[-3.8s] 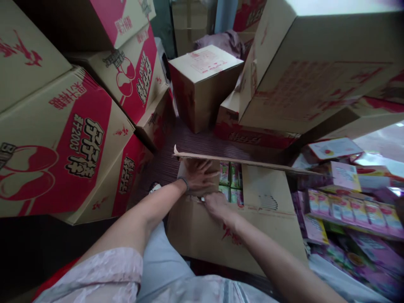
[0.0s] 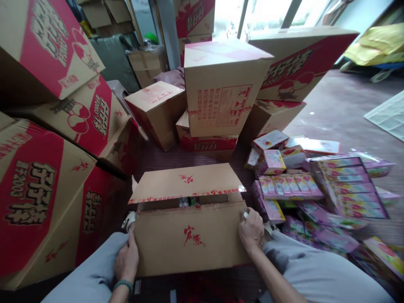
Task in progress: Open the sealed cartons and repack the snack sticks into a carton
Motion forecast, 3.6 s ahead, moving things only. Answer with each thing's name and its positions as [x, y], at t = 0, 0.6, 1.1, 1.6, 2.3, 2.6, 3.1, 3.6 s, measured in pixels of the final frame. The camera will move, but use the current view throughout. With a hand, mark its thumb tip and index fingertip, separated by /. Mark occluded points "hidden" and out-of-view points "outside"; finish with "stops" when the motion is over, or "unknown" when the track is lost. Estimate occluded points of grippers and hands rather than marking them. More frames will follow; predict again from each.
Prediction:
brown cardboard carton of snack boxes: [189, 221] [192, 208] [193, 178] [197, 200] [195, 194] [196, 191] [203, 192] [195, 199]
small utility knife: [245, 215] [246, 206] [240, 218] [235, 230] [217, 199] [210, 186] [280, 194] [247, 196]
right hand: [248, 214]/[248, 210] [247, 205]/[247, 202] [262, 176]/[253, 183] [232, 230]/[239, 234] unknown

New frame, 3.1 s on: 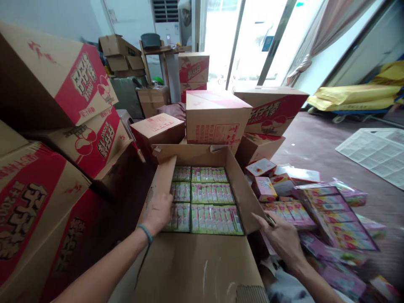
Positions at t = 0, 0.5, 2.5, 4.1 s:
brown cardboard carton of snack boxes: [199, 219] [191, 226] [184, 232] [188, 209]
small utility knife: [270, 221] [241, 223] hidden [237, 191]
left hand: [165, 206]/[167, 201] [148, 215]/[140, 220] [138, 228]/[126, 222] [173, 184]/[167, 171]
right hand: [252, 214]/[255, 214] [240, 222]/[239, 224] [282, 210]/[292, 215] [240, 192]/[239, 181]

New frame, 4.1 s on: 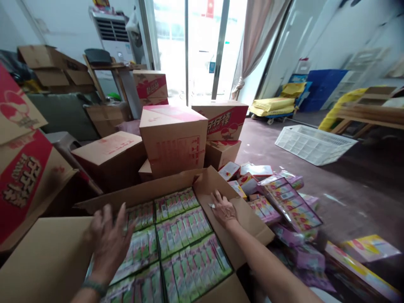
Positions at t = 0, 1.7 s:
brown cardboard carton of snack boxes: [161, 248] [160, 286]
small utility knife: [212, 205] [221, 241]
left hand: [132, 224]/[122, 208] outside/[147, 290]
right hand: [214, 206]/[212, 194] [215, 250]/[220, 237]

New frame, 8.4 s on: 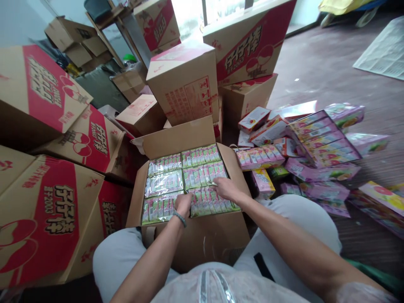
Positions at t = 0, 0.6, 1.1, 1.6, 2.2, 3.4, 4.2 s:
small utility knife: [215, 183] [205, 184] [214, 183] [212, 179] hidden [228, 211] [228, 171]
green and pink snack stick box: [213, 200] [213, 203] [212, 201] [213, 200] [203, 214] [215, 211] [235, 166]
left hand: [192, 196]/[191, 201] [193, 197]/[195, 202] [199, 190]/[196, 191] [198, 193]/[193, 194] [177, 244]/[164, 221] [179, 240]/[168, 219] [183, 216]/[172, 195]
right hand: [210, 188]/[213, 188] [203, 185]/[207, 188] [208, 186]/[215, 188] [212, 181]/[209, 179] [183, 220]/[183, 221] [229, 212]/[237, 213] [229, 184]/[234, 171]

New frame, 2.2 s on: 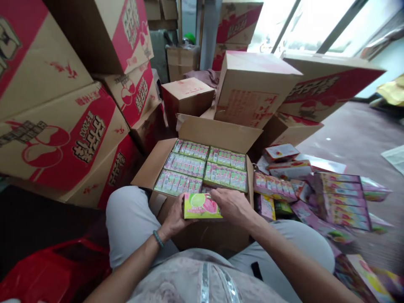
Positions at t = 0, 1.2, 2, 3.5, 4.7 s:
small utility knife: hidden [258, 212] [270, 181] [238, 187] [230, 199]
green and pink snack stick box: [208, 206] [220, 209] [253, 181] [292, 181] [292, 181]
green and pink snack stick box: [225, 177] [225, 177] [225, 177] [233, 200] [223, 200]
left hand: [196, 217]/[189, 193] [199, 215]/[192, 194] [208, 198]/[201, 176] [223, 200]/[222, 186] [211, 204]/[211, 188]
right hand: [216, 201]/[214, 202] [261, 214]/[267, 218] [266, 192]/[276, 184] [237, 186]/[238, 190] [238, 203]/[234, 203]

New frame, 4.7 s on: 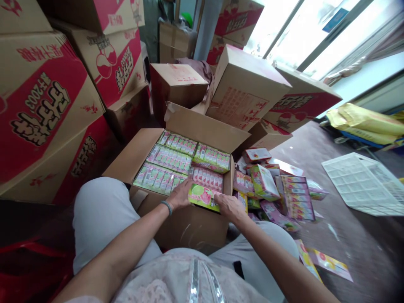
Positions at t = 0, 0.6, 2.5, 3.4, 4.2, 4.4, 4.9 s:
small utility knife: [215, 198] hidden [273, 173] hidden hidden hidden [235, 199]
green and pink snack stick box: [207, 198] [204, 196] [241, 154] stops
green and pink snack stick box: [159, 179] [159, 179] [162, 181] [180, 182] [202, 199] stops
left hand: [196, 203]/[197, 186] [194, 204]/[197, 184] [166, 170]/[150, 165] [178, 167]/[161, 164] [181, 213]/[176, 193] [182, 213]/[178, 195] [183, 211]/[178, 191]
right hand: [222, 202]/[217, 202] [207, 198]/[210, 189] [272, 168]/[288, 167] unknown

